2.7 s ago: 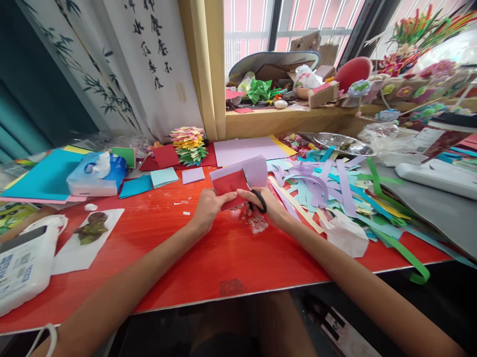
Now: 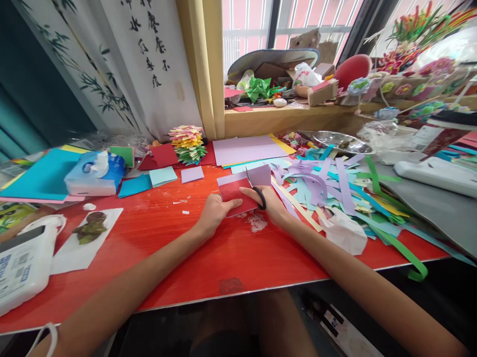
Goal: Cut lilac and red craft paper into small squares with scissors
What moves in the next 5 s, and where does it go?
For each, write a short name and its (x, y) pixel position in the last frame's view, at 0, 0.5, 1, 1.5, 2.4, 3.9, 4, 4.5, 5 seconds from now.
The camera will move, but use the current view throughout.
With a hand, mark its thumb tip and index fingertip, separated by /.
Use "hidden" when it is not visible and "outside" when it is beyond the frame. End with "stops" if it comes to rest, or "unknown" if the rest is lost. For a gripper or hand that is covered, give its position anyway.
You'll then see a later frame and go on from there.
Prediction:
black-handled scissors: (255, 192) (254, 191) (262, 181) (258, 184) (265, 181) (251, 196) (251, 196) (249, 193) (259, 184)
red paper square stacked on lilac paper: (237, 193) (235, 192) (236, 197) (235, 201) (234, 183) (217, 173) (217, 173) (215, 171) (232, 187)
left hand: (244, 200)/(246, 198) (242, 198)/(245, 194) (240, 204)/(243, 202) (239, 206)/(240, 202) (236, 188)/(238, 185) (225, 179)/(224, 182) (225, 179)/(224, 182) (223, 179)/(222, 181) (234, 196)/(237, 191)
right hand: (242, 189)/(255, 200) (243, 190)/(249, 202) (250, 180)/(249, 183) (249, 190)/(246, 184) (253, 184)/(250, 178) (236, 198)/(247, 209) (235, 198)/(247, 210) (238, 192)/(238, 195) (246, 189)/(243, 180)

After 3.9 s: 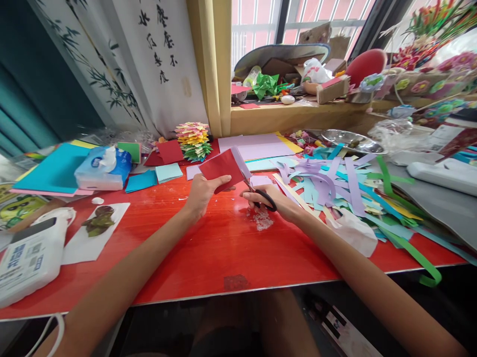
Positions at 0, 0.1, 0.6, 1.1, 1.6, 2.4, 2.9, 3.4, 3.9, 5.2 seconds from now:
black-handled scissors: (258, 193) (258, 194) (257, 191) (267, 182) (267, 181) (260, 193) stops
red paper square stacked on lilac paper: (224, 170) (224, 170) (222, 167) (239, 185) (232, 188) (235, 189) (235, 190) stops
left hand: (232, 176)/(231, 179) (232, 176)/(231, 179) (230, 175)/(229, 178) (241, 193)/(244, 188) (241, 186)/(240, 182) (241, 186)/(240, 185) (240, 187)/(239, 189) stops
right hand: (242, 195)/(254, 207) (242, 195)/(254, 208) (245, 189)/(244, 192) (253, 186)/(250, 178) (254, 180)/(250, 186) (245, 189)/(257, 203) (245, 191)/(261, 203) stops

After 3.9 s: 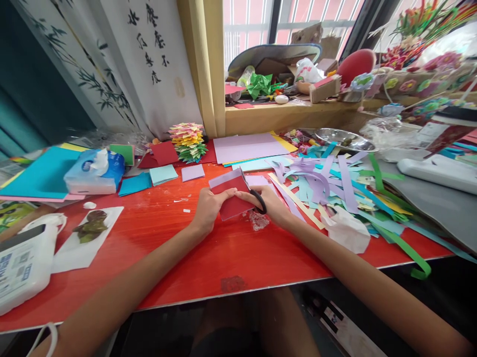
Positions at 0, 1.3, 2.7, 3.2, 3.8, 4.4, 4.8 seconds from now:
black-handled scissors: (253, 195) (256, 195) (254, 196) (255, 195) (260, 187) (255, 191) (262, 182)
red paper square stacked on lilac paper: (231, 193) (231, 195) (234, 198) (236, 198) (237, 201) (235, 203) (236, 194)
left hand: (238, 190)/(235, 192) (238, 190)/(236, 191) (238, 193)/(236, 195) (240, 194)/(237, 197) (244, 197)/(244, 192) (242, 200)/(241, 196) (236, 187)/(237, 170)
right hand: (239, 194)/(257, 201) (239, 192)/(256, 202) (238, 195)/(255, 204) (240, 193)/(257, 203) (246, 184)/(255, 196) (244, 197)/(248, 197) (250, 186)/(249, 186)

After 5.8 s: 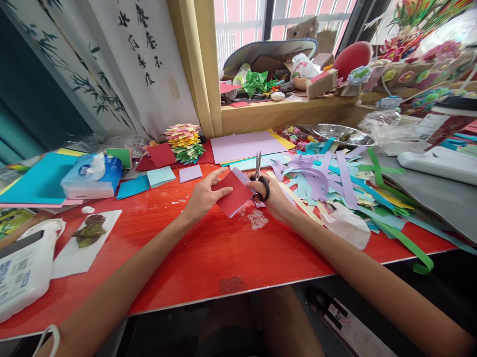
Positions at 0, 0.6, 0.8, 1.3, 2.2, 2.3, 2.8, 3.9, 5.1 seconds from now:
black-handled scissors: (259, 180) (261, 180) (258, 183) (276, 179) (276, 179) (276, 179) (276, 179) (271, 180) (241, 193)
red paper square stacked on lilac paper: (233, 192) (234, 182) (226, 178) (231, 186) (235, 188) (235, 187) (235, 193) (226, 184) (209, 167)
left hand: (232, 188)/(228, 168) (232, 185)/(230, 187) (223, 182)/(221, 183) (226, 187)/(226, 184) (231, 195)/(233, 189) (232, 196)/(234, 188) (237, 198)/(237, 198) (230, 188)/(228, 189) (214, 172)/(213, 172)
right hand: (248, 185)/(247, 183) (249, 181)/(248, 178) (252, 187)/(259, 169) (245, 185)/(243, 174) (242, 189)/(237, 184) (241, 189)/(237, 184) (238, 194)/(236, 191) (273, 183)/(274, 178) (237, 195)/(241, 205)

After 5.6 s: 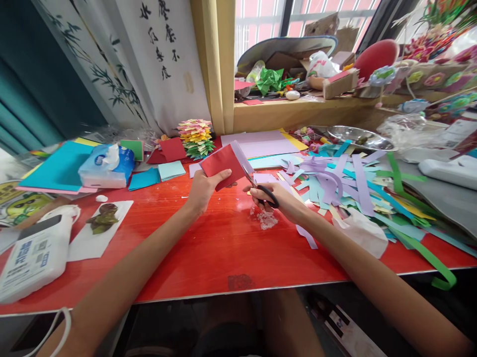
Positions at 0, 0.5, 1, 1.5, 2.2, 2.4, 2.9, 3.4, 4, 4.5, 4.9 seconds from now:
red paper square stacked on lilac paper: (225, 166) (225, 165) (226, 166) (226, 166) (229, 169) (229, 169) (229, 171) (233, 173) (233, 176) stops
left hand: (232, 170)/(231, 171) (232, 170)/(231, 171) (232, 170)/(232, 171) (233, 170)/(231, 172) (235, 173)/(232, 171) (235, 174)/(233, 172) (236, 176)/(234, 173) (238, 177)/(236, 176) (241, 179)/(239, 181) (242, 181)/(239, 183) (243, 182)/(241, 185)
right hand: (251, 190)/(252, 201) (251, 190)/(257, 203) (251, 191)/(255, 203) (251, 191)/(260, 204) (247, 195)/(254, 204) (250, 196)/(257, 203) (249, 194)/(257, 204) (247, 194)/(256, 204) (244, 194)/(255, 203) (245, 194)/(255, 204) (245, 193)/(248, 191)

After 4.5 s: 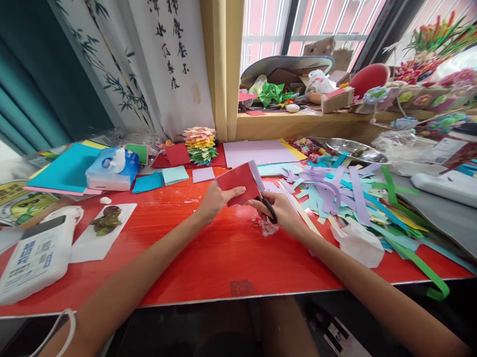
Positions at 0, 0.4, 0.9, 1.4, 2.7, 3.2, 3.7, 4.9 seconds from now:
black-handled scissors: (264, 203) (265, 203) (265, 203) (265, 202) (266, 202) (267, 201) (268, 202) (336, 194)
red paper square stacked on lilac paper: (239, 183) (241, 186) (242, 187) (243, 187) (245, 191) (246, 192) (246, 193) (311, 184)
left hand: (247, 188)/(243, 190) (248, 190)/(246, 192) (249, 191)/(247, 193) (250, 192)/(248, 192) (255, 196)/(254, 202) (255, 197)/(253, 200) (256, 199)/(254, 197) (322, 189)/(319, 187)
right hand: (250, 201)/(258, 211) (250, 200)/(251, 198) (251, 200)/(259, 176) (252, 201)/(266, 173) (252, 200)/(270, 175) (253, 199)/(270, 174) (253, 198)/(268, 174) (323, 187)/(319, 180)

